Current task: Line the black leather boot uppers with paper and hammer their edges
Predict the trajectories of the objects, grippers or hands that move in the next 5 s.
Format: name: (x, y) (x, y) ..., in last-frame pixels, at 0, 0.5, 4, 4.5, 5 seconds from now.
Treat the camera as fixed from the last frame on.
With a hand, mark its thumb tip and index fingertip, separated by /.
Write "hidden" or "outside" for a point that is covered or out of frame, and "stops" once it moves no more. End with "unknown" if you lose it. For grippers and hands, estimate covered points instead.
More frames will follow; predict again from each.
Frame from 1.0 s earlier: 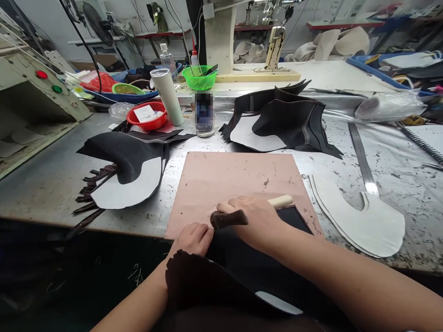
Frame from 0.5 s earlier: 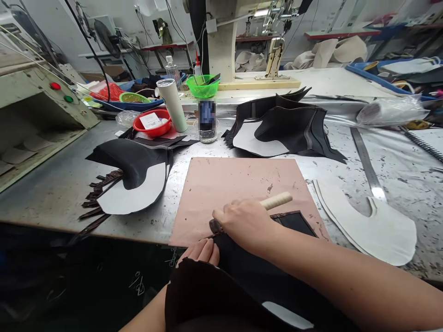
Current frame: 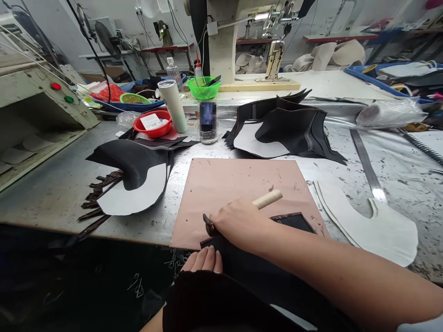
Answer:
hammer with wooden handle: (239, 211) (225, 218) hidden hidden (433, 213)
black leather boot upper: (256, 286) (254, 288) (303, 115) stops
black leather boot upper: (137, 171) (137, 171) (145, 163) (272, 243) (275, 252)
right hand: (220, 224)/(218, 229) (208, 231)/(207, 234) unknown

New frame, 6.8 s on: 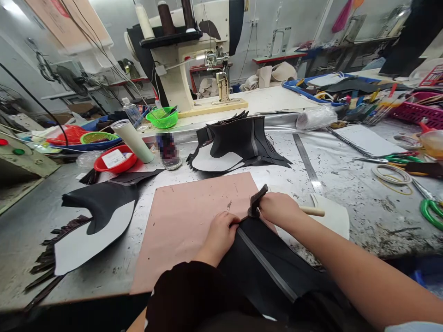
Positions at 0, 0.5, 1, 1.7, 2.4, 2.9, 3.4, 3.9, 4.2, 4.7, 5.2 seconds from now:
hammer with wooden handle: (280, 207) (274, 200) (271, 203) (270, 212) (268, 204) (274, 208) (265, 216) (266, 211) (265, 211) (266, 212) (261, 211)
black leather boot upper: (242, 279) (245, 275) (243, 273) (238, 274) (240, 278) (240, 279) (237, 283) stops
left hand: (235, 224)/(241, 224) (236, 221)/(243, 224) (236, 224)/(242, 230) (231, 228)/(237, 227) (233, 227)/(238, 231) (234, 227)/(239, 230) (228, 232)/(236, 237) (226, 233)/(233, 236) (227, 233)/(233, 238) (226, 231)/(234, 235) (226, 233)/(232, 238)
right hand: (266, 206)/(262, 210) (260, 200)/(255, 200) (256, 205)/(251, 207) (255, 211)/(252, 215) (254, 201)/(248, 202) (255, 207)/(251, 210) (250, 213)/(245, 216) (251, 209)/(245, 210) (248, 210)/(243, 213) (248, 214)/(244, 218) (242, 215)/(242, 221)

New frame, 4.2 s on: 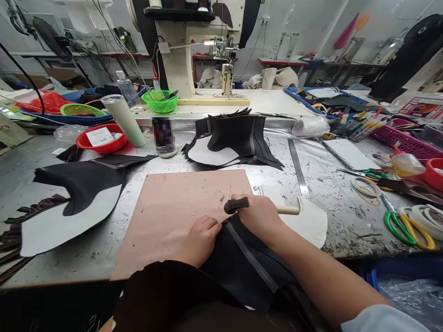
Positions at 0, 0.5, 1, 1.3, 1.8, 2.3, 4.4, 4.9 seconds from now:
hammer with wooden handle: (258, 207) (258, 209) (254, 208) (252, 208) (245, 215) (247, 215) (217, 234) (213, 238)
black leather boot upper: (221, 275) (221, 275) (221, 275) (220, 276) (214, 273) (212, 281) (200, 294) (197, 296)
left hand: (217, 226)/(222, 232) (217, 224)/(224, 228) (216, 226)/(221, 231) (215, 225)/(218, 231) (209, 232)/(218, 235) (203, 238)/(213, 240) (179, 255)/(183, 259) (173, 268)/(181, 266)
right hand: (241, 205)/(235, 208) (240, 209)/(236, 213) (235, 210)/(233, 215) (234, 211)/(231, 217) (235, 213)/(230, 216) (232, 215)/(226, 216) (208, 239)/(203, 243) (202, 242)/(196, 243)

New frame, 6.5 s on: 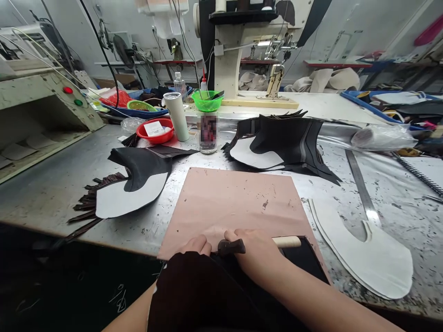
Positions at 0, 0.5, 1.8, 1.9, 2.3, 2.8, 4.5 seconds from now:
hammer with wooden handle: (255, 244) (255, 245) (237, 234) (236, 236) (245, 230) (249, 235) (373, 258)
black leather boot upper: (234, 290) (234, 291) (237, 303) (238, 303) (239, 306) (250, 308) (265, 263)
left hand: (204, 251)/(205, 262) (203, 253)/(207, 262) (204, 271)/(208, 272) (201, 270)/(207, 270) (201, 287)/(209, 281) (226, 324)/(217, 281) (231, 247)/(235, 246)
right hand: (237, 244)/(231, 247) (237, 245)/(231, 247) (218, 237)/(215, 241) (221, 241)/(219, 245) (223, 237)/(219, 241) (234, 240)/(228, 246) (343, 242)/(328, 238)

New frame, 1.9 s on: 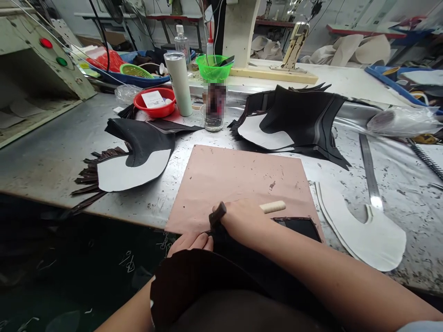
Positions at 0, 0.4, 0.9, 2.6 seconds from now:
hammer with wooden handle: (242, 212) (252, 207) (255, 212) (370, 235)
black leather boot upper: (239, 269) (239, 272) (250, 274) (266, 237)
left hand: (206, 242)/(211, 242) (206, 256)/(213, 251) (230, 287)/(221, 251) (237, 223)/(239, 221)
right hand: (228, 216)/(225, 220) (230, 213)/(225, 216) (240, 216)/(233, 221) (343, 222)/(328, 217)

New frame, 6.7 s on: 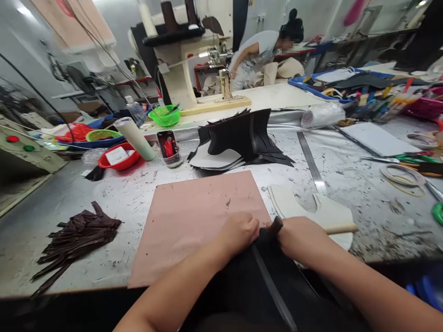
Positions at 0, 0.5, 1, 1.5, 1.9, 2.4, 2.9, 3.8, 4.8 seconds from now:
hammer with wooden handle: (305, 231) (297, 216) (295, 213) (325, 227) (319, 240) (319, 237) (318, 238) (324, 230) (324, 216)
black leather boot upper: (246, 286) (250, 282) (254, 279) (252, 279) (256, 282) (256, 274) (256, 276) (255, 273) (255, 270)
left hand: (255, 226)/(251, 229) (250, 228)/(252, 231) (250, 229)/(252, 236) (249, 227)/(250, 232) (266, 222)/(266, 223) (271, 220)/(269, 225) (270, 220)/(272, 222) (269, 223)/(269, 225) (269, 222)/(262, 226)
right hand: (281, 236)/(278, 242) (282, 217)/(278, 220) (275, 214)/(270, 215) (300, 221)/(293, 217) (296, 234)/(287, 235) (296, 232)/(288, 234) (296, 233)/(288, 234) (301, 223)/(296, 222) (296, 215)/(292, 219)

